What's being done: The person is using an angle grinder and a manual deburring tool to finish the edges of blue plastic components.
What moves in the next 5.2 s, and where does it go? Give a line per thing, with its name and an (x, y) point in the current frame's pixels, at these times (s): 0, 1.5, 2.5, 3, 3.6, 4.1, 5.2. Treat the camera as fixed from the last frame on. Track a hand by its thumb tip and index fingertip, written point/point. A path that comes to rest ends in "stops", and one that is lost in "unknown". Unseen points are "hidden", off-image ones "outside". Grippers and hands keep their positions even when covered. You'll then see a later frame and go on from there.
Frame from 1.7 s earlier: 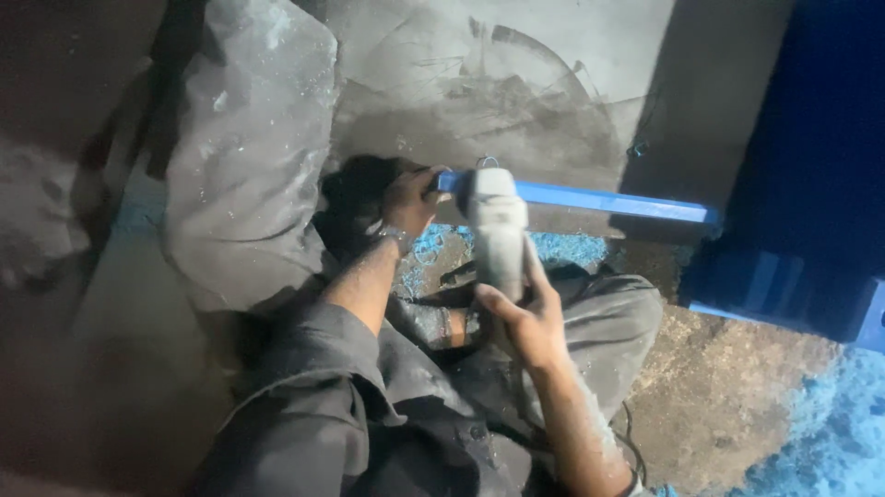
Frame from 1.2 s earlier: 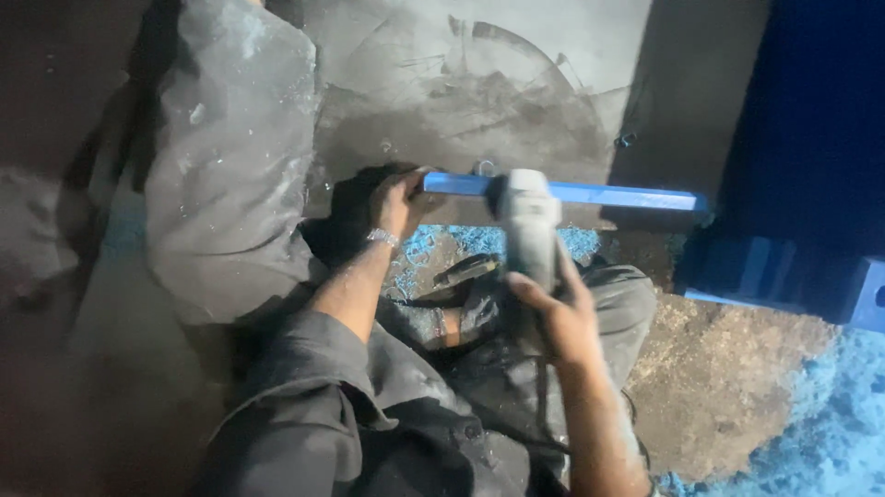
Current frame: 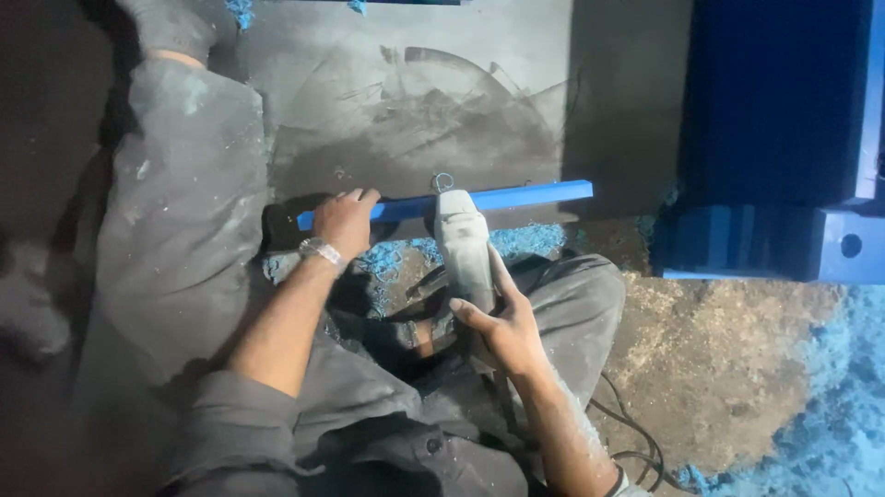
grey angle grinder: (466, 258) (668, 317) (660, 318) (657, 302) (617, 293) (644, 292) (578, 299)
blue plastic bar with two holes: (445, 206) (468, 79) (497, 150) (498, 145) (496, 144) (487, 142) (482, 131)
left hand: (364, 235)/(374, 204) (442, 113)/(419, 68) (480, 173)/(485, 143) (517, 195)/(505, 148) (498, 189)/(502, 152) (497, 184)/(502, 150) (516, 195)/(507, 145)
right hand: (454, 306)/(485, 248) (624, 378)/(677, 314) (597, 406)/(687, 318) (588, 387)/(691, 302) (563, 388)/(653, 303) (578, 381)/(669, 293) (536, 397)/(615, 299)

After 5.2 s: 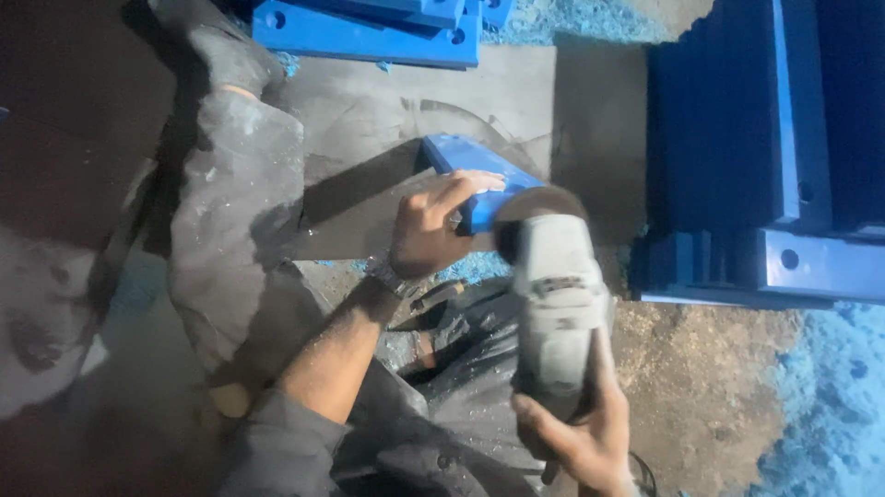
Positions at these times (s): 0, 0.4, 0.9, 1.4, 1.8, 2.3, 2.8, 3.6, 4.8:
grey angle grinder: (557, 315) (619, 360) (512, 369) (639, 371) (618, 363) (619, 343) (607, 291) (588, 245) (598, 245)
blue plastic bar with two holes: (477, 173) (479, 180) (485, 189) (481, 189) (438, 127) (448, 152) (444, 211) (437, 212) (435, 214)
left hand: (503, 222)/(496, 183) (472, 240)/(490, 201) (486, 253)/(493, 226) (470, 253)/(487, 220) (439, 153)/(499, 100) (384, 141)/(354, 108) (351, 224)/(339, 202) (374, 228)/(365, 210) (373, 229)/(365, 209)
right hand: (522, 401)/(589, 317) (574, 439)/(634, 357) (497, 469)/(546, 372) (599, 440)/(657, 375) (587, 423)/(635, 366) (590, 403)/(635, 349) (578, 332)/(625, 293) (565, 281)/(611, 240) (571, 271)/(615, 241)

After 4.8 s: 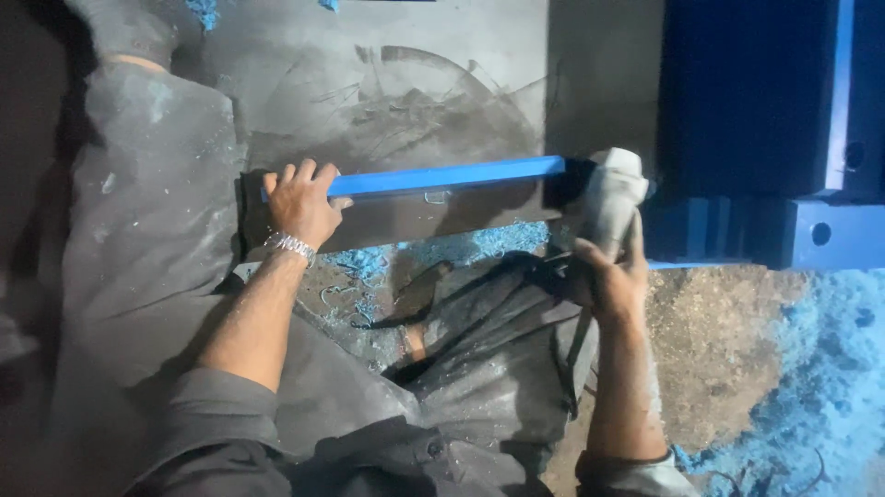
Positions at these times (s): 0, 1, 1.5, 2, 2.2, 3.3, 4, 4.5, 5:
grey angle grinder: (608, 214) (490, 226) (611, 219) (569, 215) (561, 212) (511, 209) (448, 232) (451, 230) (405, 240)
blue plastic bar with two holes: (418, 179) (418, 182) (420, 183) (471, 172) (478, 170) (482, 166) (491, 170) stops
left hand: (347, 202)/(334, 180) (346, 203)/(336, 181) (351, 203)/(339, 183) (390, 205)/(386, 181) (374, 206)/(358, 184) (369, 202)/(366, 188) stops
right hand: (578, 248)/(627, 207) (473, 279)/(520, 212) (583, 243)/(614, 207) (546, 264)/(590, 211) (536, 260)/(583, 207) (494, 257)/(543, 202) (439, 291)/(475, 223) (435, 292)/(473, 222) (402, 303)/(429, 227)

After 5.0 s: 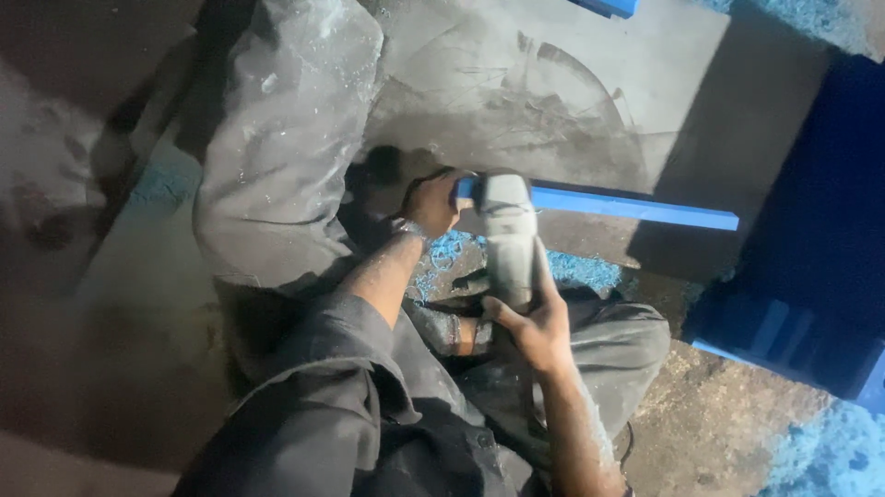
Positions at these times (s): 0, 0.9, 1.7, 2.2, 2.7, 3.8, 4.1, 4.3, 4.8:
grey angle grinder: (509, 244) (556, 248) (716, 369) (705, 409) (708, 407) (733, 468) (756, 495) (750, 491) (735, 484)
blue plastic bar with two holes: (596, 204) (594, 201) (600, 196) (580, 174) (648, 94) (678, 312) (685, 314) (691, 315) (664, 302)
left hand: (462, 197)/(468, 175) (462, 194)/(467, 176) (517, 206)/(526, 179) (528, 198)/(512, 164) (637, 144)/(621, 95) (658, 350)/(691, 338) (677, 373)/(699, 350) (685, 370)/(703, 350) (671, 375)/(696, 339)
right hand: (487, 304)/(534, 240) (535, 293)/(574, 242) (697, 403)/(686, 356) (679, 446)/(669, 393) (676, 452)/(665, 389) outside/(708, 470) outside/(727, 491) outside/(726, 495) outside/(724, 487)

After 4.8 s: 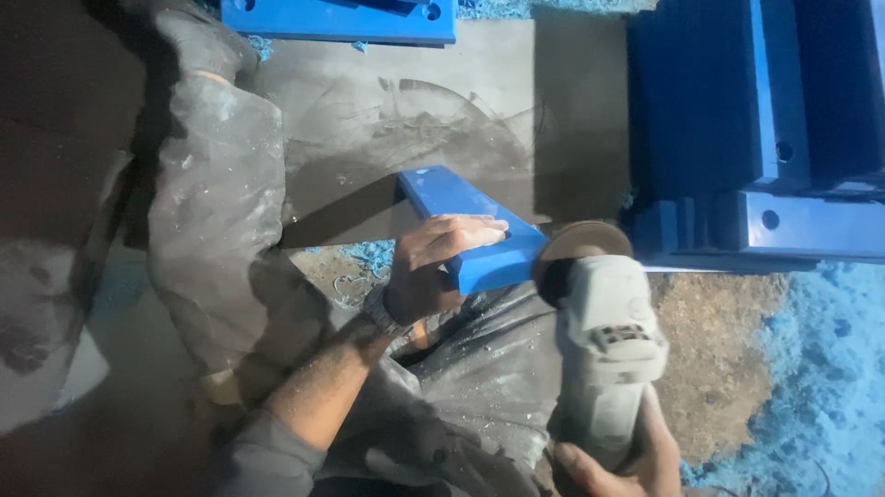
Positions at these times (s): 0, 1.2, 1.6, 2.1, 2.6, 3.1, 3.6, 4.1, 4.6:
grey angle grinder: (607, 352) (655, 359) (590, 412) (638, 389) (711, 397) (663, 271) (602, 193) (605, 183) (601, 177)
blue plastic bar with two holes: (463, 218) (471, 216) (471, 223) (473, 221) (486, 215) (405, 198) (370, 230) (366, 205) (358, 205)
left hand: (494, 271)/(496, 236) (484, 282)/(499, 239) (500, 283)/(512, 261) (503, 282)/(510, 263) (478, 243)/(467, 219) (392, 225)/(288, 163) (329, 275)/(303, 277) (324, 232)/(305, 235) (306, 242)/(290, 245)
right hand: (563, 438)/(608, 362) (606, 442)/(641, 374) (604, 470)/(648, 403) (631, 475)/(665, 403) (696, 449)/(697, 396) (628, 329)/(685, 289) (602, 232)/(626, 193) (585, 220)/(622, 182) (587, 221)/(601, 190)

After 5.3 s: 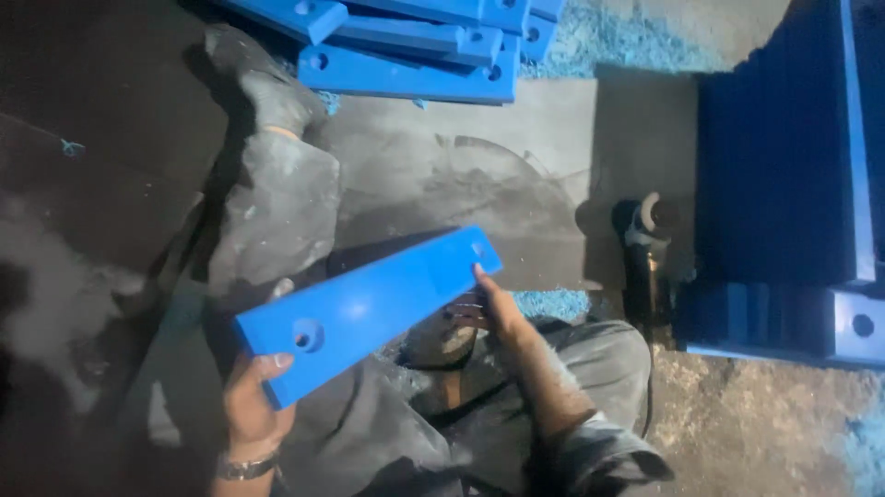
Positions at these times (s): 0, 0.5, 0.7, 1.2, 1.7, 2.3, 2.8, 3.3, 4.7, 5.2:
blue plastic bar with two holes: (373, 309) (458, 277) (474, 275) (456, 290) outside outside hidden hidden hidden hidden
blue plastic bar with two holes: (860, 327) (860, 327) (860, 327) (860, 327) (860, 327) (860, 327) (860, 327) outside (503, 260) (486, 242)
left hand: (279, 358)/(286, 304) (360, 282)/(365, 272) (385, 267)/(389, 267) (377, 263)/(370, 266) outside (515, 318)/(512, 311) (563, 390)/(562, 382) (582, 409)/(578, 400) (389, 250)/(369, 234) (382, 228)/(371, 225)
right hand: (484, 276)/(465, 283) (539, 297)/(529, 298) (542, 293)/(534, 291) (534, 303)/(527, 302) outside (633, 370)/(621, 358) (799, 431)/(811, 431) (825, 384)/outside (581, 260)/(576, 268) (588, 256)/(589, 267)

